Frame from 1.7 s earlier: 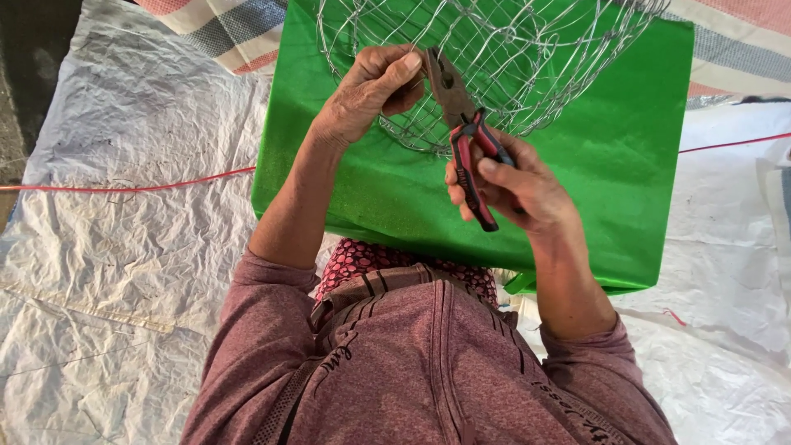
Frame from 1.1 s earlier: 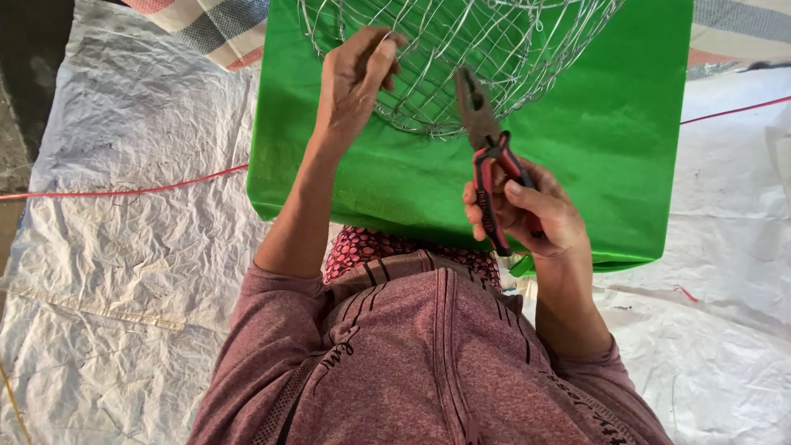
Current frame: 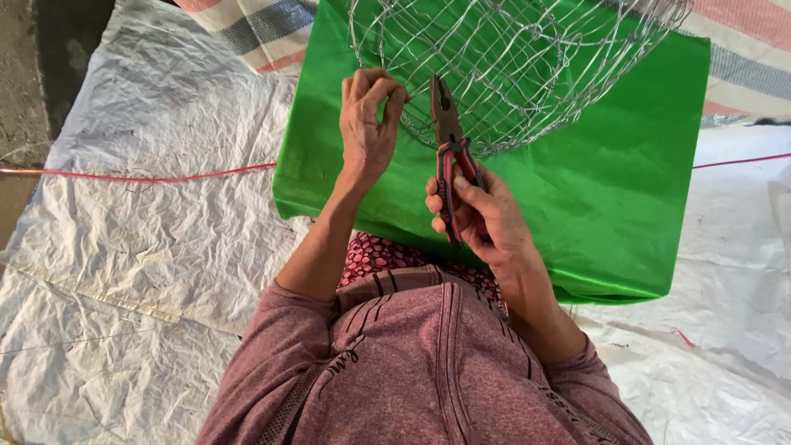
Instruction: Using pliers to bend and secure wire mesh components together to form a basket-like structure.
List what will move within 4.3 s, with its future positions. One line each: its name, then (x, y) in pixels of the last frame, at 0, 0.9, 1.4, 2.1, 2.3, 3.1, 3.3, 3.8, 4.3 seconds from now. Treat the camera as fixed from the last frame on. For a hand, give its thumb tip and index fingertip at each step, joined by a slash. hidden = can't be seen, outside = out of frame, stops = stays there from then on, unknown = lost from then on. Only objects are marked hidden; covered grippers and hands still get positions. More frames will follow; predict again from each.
red and black pliers: (451, 148) (417, 50) (414, 41) (418, 46) (419, 47) (535, 58) (708, 52) (626, 67) (677, 56)
wire mesh basket: (501, 52) outside outside outside outside outside outside (498, 7) (537, 16)
left hand: (405, 93)/(403, 96) outside outside outside outside outside outside outside outside
right hand: (459, 181)/(445, 158) (430, 85)/(409, 63) (428, 75)/(405, 52) (429, 77)/(410, 53) (431, 79)/(411, 59) (519, 104)/(516, 70) (653, 81)/(684, 59) (598, 88)/(608, 82) (655, 72)/(667, 63)

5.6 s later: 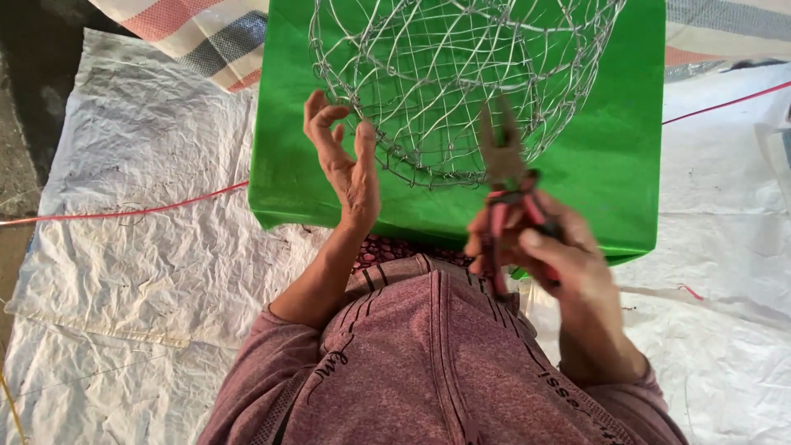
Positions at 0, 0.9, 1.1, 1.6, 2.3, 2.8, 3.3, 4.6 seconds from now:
red and black pliers: (510, 193) (455, 189) (454, 189) (458, 199) (442, 173) (439, 173) (431, 187) (405, 164)
left hand: (366, 120)/(351, 104) (408, 131)/(396, 139) (410, 131)/(394, 143) (393, 125)/(392, 142) (394, 122)/(390, 147) (396, 122)/(393, 147) (393, 124)/(391, 143) (374, 110)/(372, 91)
right hand: (523, 231)/(497, 196) (472, 222)/(446, 195) (465, 227)/(446, 196) (475, 240)/(450, 215) (461, 209)/(435, 184) (454, 213)/(433, 183) (453, 214)/(426, 194) (427, 194)/(398, 176)

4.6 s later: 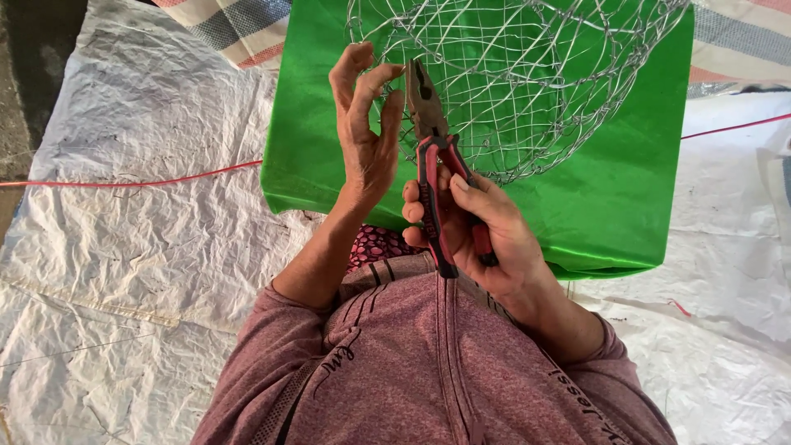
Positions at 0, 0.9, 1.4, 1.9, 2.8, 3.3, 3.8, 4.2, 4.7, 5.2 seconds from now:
red and black pliers: (435, 151) (436, 147) (439, 148) (430, 143) (409, 139) (406, 129) (406, 135) (416, 137) (417, 143) (410, 162)
left hand: (402, 93)/(403, 73) (404, 88)/(409, 78) (403, 84)/(411, 75) (380, 70)/(396, 63) (384, 66)/(390, 77) (382, 66)/(388, 76) (390, 71)/(400, 81) (394, 71)/(398, 87) (401, 71)/(396, 93) (367, 63)/(370, 57)
right hand: (456, 183)/(425, 163) (446, 179)/(425, 153) (456, 183)/(429, 155) (454, 175)/(424, 152) (419, 168)/(394, 148) (426, 156)/(388, 143) (423, 171)/(402, 157) (423, 174)/(403, 151) (421, 175)/(409, 163) (424, 198)/(408, 184)

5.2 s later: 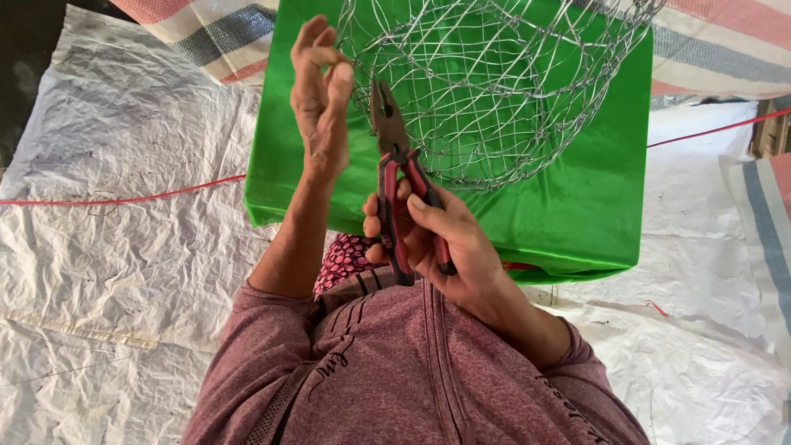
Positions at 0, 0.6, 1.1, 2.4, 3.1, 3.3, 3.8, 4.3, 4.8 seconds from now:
red and black pliers: (398, 167) (391, 137) (376, 137) (385, 148) (610, 172) (619, 171) (599, 178) stops
wire mesh basket: (488, 77) (497, 76) (489, 81) (492, 77) (498, 60) (493, 56) (501, 58) (498, 66) (493, 67)
left hand: (354, 73)/(358, 67) (368, 61)/(369, 84) (361, 62)/(374, 65) (363, 64)/(369, 79) (456, 97)/(435, 36) (469, 95)/(459, 57) (477, 96)/(465, 66) (472, 94)/(466, 62) (466, 94)/(461, 63)
right hand: (412, 201)/(396, 188) (403, 170)/(379, 152) (385, 166)/(356, 146) (400, 183)/(369, 155) (580, 196)/(581, 181) (591, 186)/(600, 182) (580, 187)/(579, 188) (580, 186)/(584, 180) (577, 186)/(580, 181)

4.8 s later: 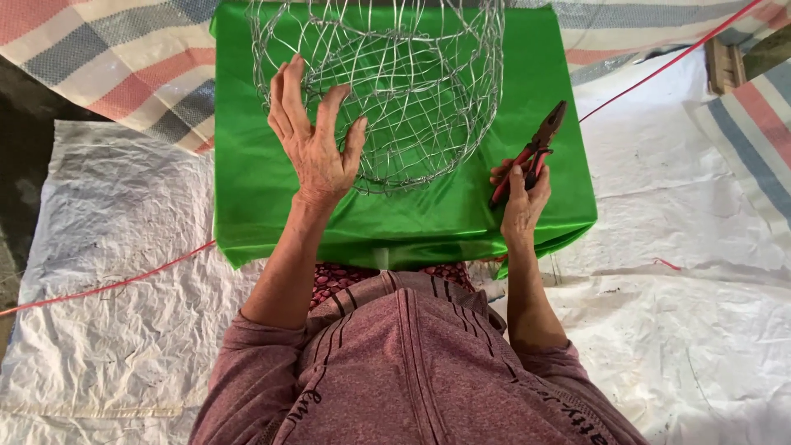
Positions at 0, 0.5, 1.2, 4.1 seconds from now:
red and black pliers: (534, 152) (568, 145) (550, 64) (576, 104)
wire mesh basket: (381, 82) (372, 67) (370, 50) (356, 57)
green satin cloth: (399, 136) (399, 136) (399, 136) (390, 121)
left hand: (363, 113)/(350, 86) (347, 87)/(324, 56) (396, 25)/(369, 48) outside
right hand: (517, 168)/(519, 162) (552, 186)/(556, 165) (555, 124)/(550, 96) (584, 132)/(584, 122)

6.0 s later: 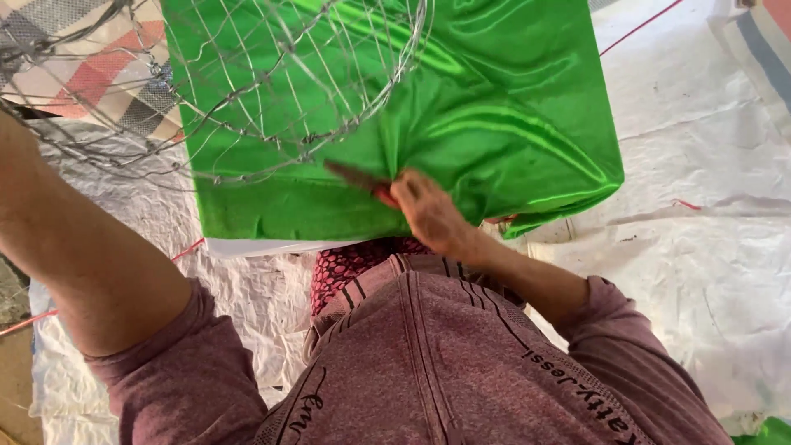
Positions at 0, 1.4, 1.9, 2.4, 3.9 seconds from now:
red and black pliers: (377, 188) hidden (286, 305) (497, 223) (558, 21)
wire mesh basket: hidden (383, 42) (376, 48) (365, 59) (366, 37)
green satin cloth: (398, 105) (401, 110) (380, 120) stops
right hand: (394, 199)/(397, 196) (258, 281)/(248, 275) (343, 290)/(313, 292) (530, 253)/(503, 246) (590, 84)/(600, 36)

